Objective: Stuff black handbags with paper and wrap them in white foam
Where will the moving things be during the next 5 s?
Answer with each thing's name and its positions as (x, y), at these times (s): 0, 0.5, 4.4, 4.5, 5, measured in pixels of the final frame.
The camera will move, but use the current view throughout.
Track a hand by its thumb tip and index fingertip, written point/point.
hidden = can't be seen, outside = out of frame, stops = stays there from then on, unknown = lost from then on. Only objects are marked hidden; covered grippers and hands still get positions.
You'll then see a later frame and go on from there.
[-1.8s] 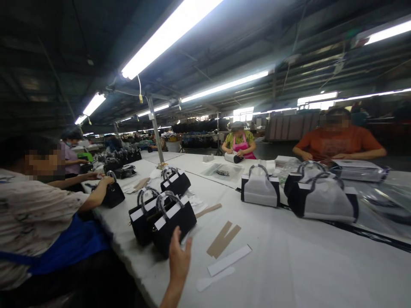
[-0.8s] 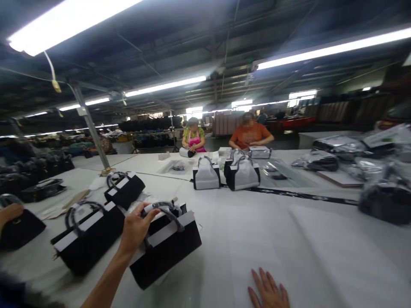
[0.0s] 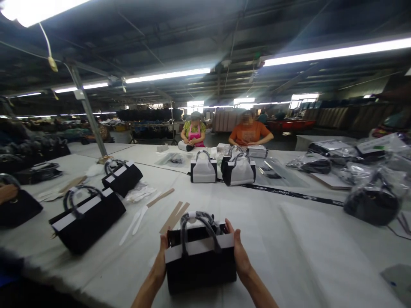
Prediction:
black handbag: (200, 260) (200, 265) (244, 243) (246, 246) (248, 248)
white foam sheet: (232, 224) (232, 224) (248, 206) (250, 210) (257, 211)
right hand: (241, 228)/(228, 219) (235, 254)/(230, 239) (246, 212)/(244, 208) (251, 219)/(244, 215) (253, 229)/(247, 229)

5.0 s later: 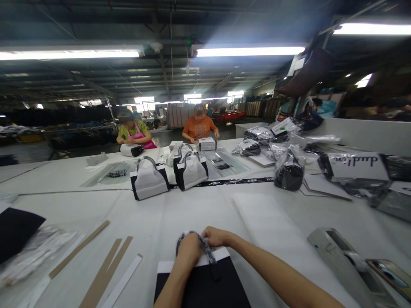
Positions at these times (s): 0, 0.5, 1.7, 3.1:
black handbag: (202, 281) hidden outside outside
white foam sheet: (200, 240) (200, 247) (199, 261) (194, 280)
right hand: (207, 245)/(201, 247) (195, 271)/(191, 267) (217, 275)/(215, 271) outside

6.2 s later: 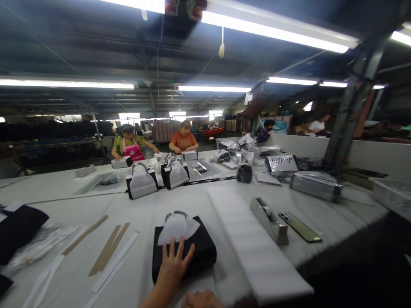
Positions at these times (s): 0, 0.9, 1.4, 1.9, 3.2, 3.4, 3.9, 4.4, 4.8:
black handbag: (184, 248) (182, 244) (184, 241) stops
white foam sheet: (178, 229) (180, 240) (182, 241) (181, 236) (182, 236) (181, 234) (181, 234) (182, 237) (183, 234)
left hand: (182, 259)/(194, 242) (182, 234)/(183, 228) (181, 237)/(185, 233) (169, 240)/(172, 228) (177, 231)/(176, 237) (173, 232)/(176, 237) (175, 237)/(170, 234) (175, 231)/(172, 232) (191, 242)/(186, 219)

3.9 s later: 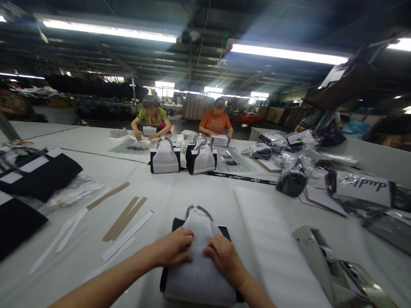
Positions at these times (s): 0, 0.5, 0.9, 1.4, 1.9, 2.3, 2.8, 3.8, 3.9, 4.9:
left hand: (192, 260)/(186, 253) (192, 246)/(188, 247) (211, 274)/(210, 236) (215, 273)/(208, 242) (209, 249)/(210, 250) (209, 249)/(213, 251) (209, 246)/(209, 249) (221, 293)/(218, 252) (221, 299)/(218, 254) (222, 301)/(214, 261)
right hand: (204, 246)/(209, 251) (197, 245)/(208, 247) (205, 242)/(206, 246) (237, 254)/(224, 240) (221, 241)/(222, 237) (223, 240)/(224, 242) (223, 245)/(223, 244) (218, 249)/(216, 253) (225, 244)/(219, 246) (356, 277)/(357, 285)

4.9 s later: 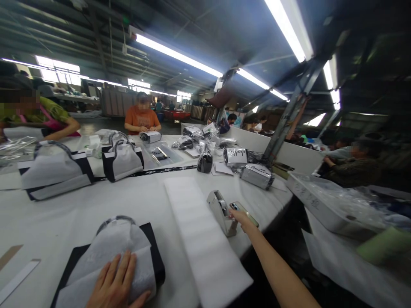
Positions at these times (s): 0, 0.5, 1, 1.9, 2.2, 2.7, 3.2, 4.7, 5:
white foam sheet: (109, 267) (109, 267) (111, 262) (111, 268) (109, 264) (108, 263) (108, 262) (99, 269) (97, 268)
piece of clear tape: hidden (233, 213) (218, 223) (153, 267) (135, 245) (130, 244) (130, 239) hidden hidden
left hand: (145, 288)/(136, 257) (145, 290)/(135, 258) (142, 290)/(135, 258) (143, 286)/(135, 248) (142, 286)/(134, 247) (141, 287)/(136, 247) (145, 284)/(137, 252) (51, 281)/(77, 270) (60, 279)/(74, 274)

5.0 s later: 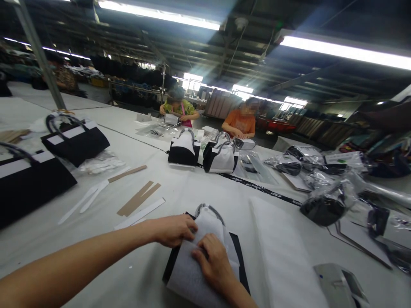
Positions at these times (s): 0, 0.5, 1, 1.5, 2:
left hand: (183, 241)/(190, 246) (187, 239)/(189, 242) (185, 236)/(193, 233) (188, 243)/(195, 237) (189, 264)/(199, 246)
right hand: (195, 249)/(198, 251) (197, 247)/(200, 252) (197, 242)/(200, 249) (207, 245)/(201, 242) (203, 261)/(193, 241)

